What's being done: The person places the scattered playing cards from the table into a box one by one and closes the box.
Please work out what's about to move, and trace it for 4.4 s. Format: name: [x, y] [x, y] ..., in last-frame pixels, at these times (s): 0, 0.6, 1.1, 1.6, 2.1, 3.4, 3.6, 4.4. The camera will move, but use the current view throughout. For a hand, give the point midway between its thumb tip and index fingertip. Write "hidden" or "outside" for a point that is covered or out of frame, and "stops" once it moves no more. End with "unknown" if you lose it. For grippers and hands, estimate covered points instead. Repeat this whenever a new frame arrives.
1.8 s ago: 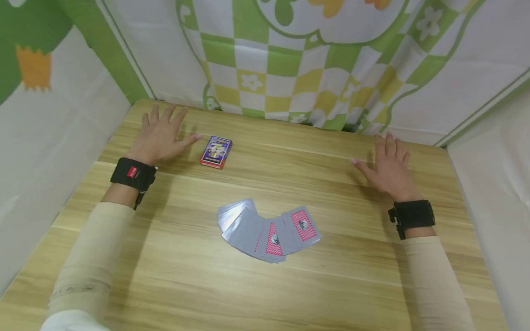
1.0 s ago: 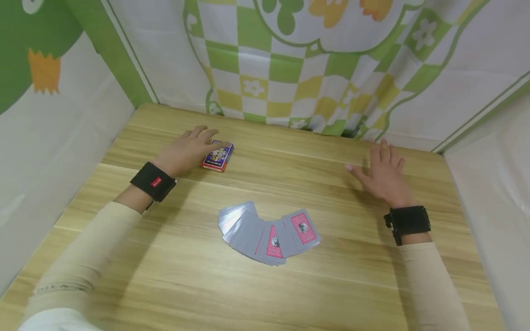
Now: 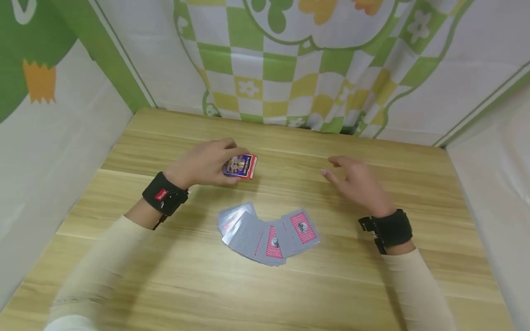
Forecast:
blue and red card box: [239, 165] [259, 187] [259, 184] [261, 187] [261, 187] [258, 181] [257, 183] [248, 188]
left hand: [237, 168] [259, 186] [263, 184] [268, 192] [265, 185] [264, 178] [263, 181] [256, 188]
right hand: [317, 167] [269, 178] [279, 177] [275, 187] [272, 186] [268, 194] [266, 196] [290, 219]

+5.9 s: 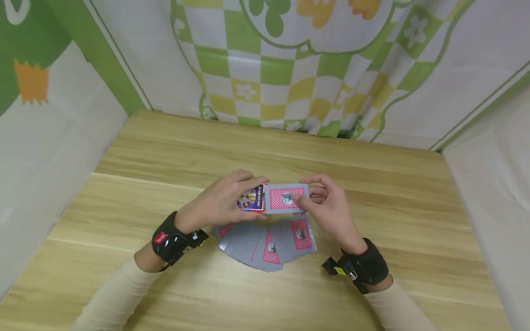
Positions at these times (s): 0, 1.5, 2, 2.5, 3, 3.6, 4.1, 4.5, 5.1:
blue and red card box: [249, 198] [260, 212] [254, 204] [253, 202] [253, 204] [255, 206] [256, 205] [258, 209] [260, 210]
red-backed playing card: [287, 198] [276, 213] hidden hidden hidden hidden hidden hidden hidden
red-backed playing card: [301, 234] [301, 234] [301, 234] [302, 236] [305, 238] [293, 208] [285, 206] [276, 212] hidden
left hand: [260, 199] [268, 212] [262, 203] [259, 201] [260, 202] [262, 205] [264, 205] [267, 209] [267, 209]
right hand: [291, 190] [269, 203] [289, 221] [297, 225] [300, 222] [291, 193] [288, 196] [274, 201] [280, 216]

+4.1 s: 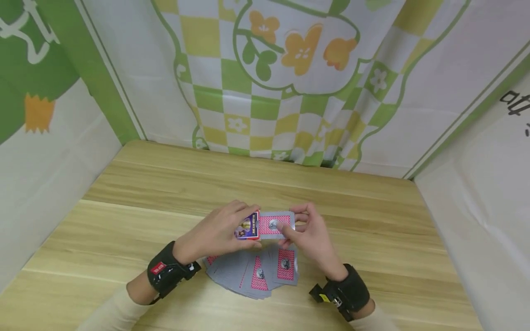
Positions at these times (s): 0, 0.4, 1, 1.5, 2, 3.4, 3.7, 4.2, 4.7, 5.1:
blue and red card box: [246, 226] [248, 231] [250, 231] [249, 232] [249, 231] [252, 231] [255, 234] [253, 231] stops
red-backed playing card: [274, 225] [265, 232] hidden hidden hidden hidden hidden hidden hidden hidden
red-backed playing card: [286, 264] [286, 264] [286, 264] [285, 265] [287, 239] [272, 230] hidden hidden hidden hidden
right hand: [277, 217] [264, 223] [269, 237] [283, 251] [287, 240] [262, 232] [259, 231] [270, 231] [285, 256] [287, 254]

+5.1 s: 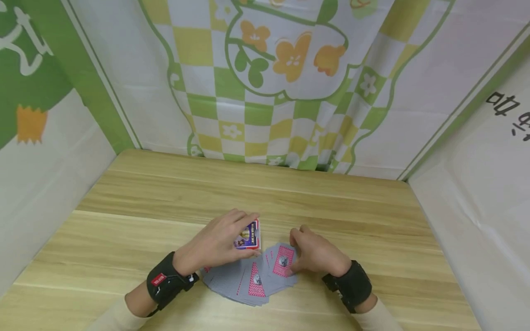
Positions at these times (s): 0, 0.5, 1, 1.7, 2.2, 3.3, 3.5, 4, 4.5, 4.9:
red-backed playing card: [283, 261] [288, 261] [283, 246] [282, 234] [282, 230] hidden hidden hidden hidden hidden
red-backed playing card: hidden hidden [283, 267] [283, 267] [283, 267] [283, 267] [283, 267] [284, 256] [285, 257] [282, 243]
right hand: [284, 258] [289, 251] [281, 235] [280, 219] [281, 216] [251, 231] [263, 236] [283, 255] [285, 249] [281, 233]

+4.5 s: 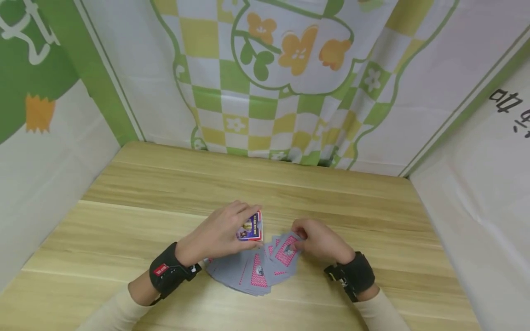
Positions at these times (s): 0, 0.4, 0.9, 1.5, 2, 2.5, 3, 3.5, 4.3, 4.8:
blue and red card box: [249, 226] [249, 227] [250, 230] [257, 243] [253, 234] [252, 232] stops
red-backed playing card: [288, 249] [286, 235] [280, 224] [272, 242] [269, 233] hidden hidden hidden hidden hidden
red-backed playing card: hidden [286, 256] [286, 256] [286, 256] [286, 256] [286, 256] [288, 252] [287, 231] [271, 228] [264, 228]
left hand: [254, 225] [254, 226] [256, 227] [262, 239] [259, 231] [257, 230] stops
right hand: [287, 242] [284, 226] [282, 219] [265, 241] [261, 229] [264, 232] [283, 249] [283, 227] [268, 225] [266, 221]

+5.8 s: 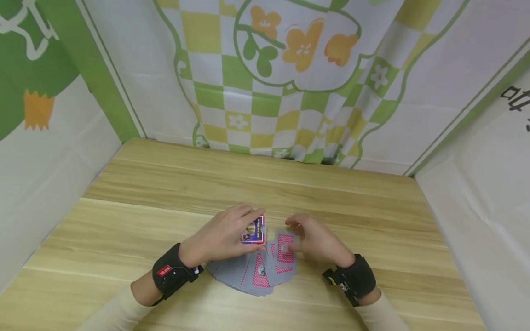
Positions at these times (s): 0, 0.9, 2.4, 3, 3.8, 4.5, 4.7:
red-backed playing card: [286, 248] [289, 226] [269, 232] hidden hidden hidden hidden
red-backed playing card: hidden [281, 256] [281, 256] [281, 256] [279, 253] [287, 243] [287, 230]
right hand: [277, 234] [282, 221] [266, 224] [263, 236] [271, 247] [274, 223] [279, 210]

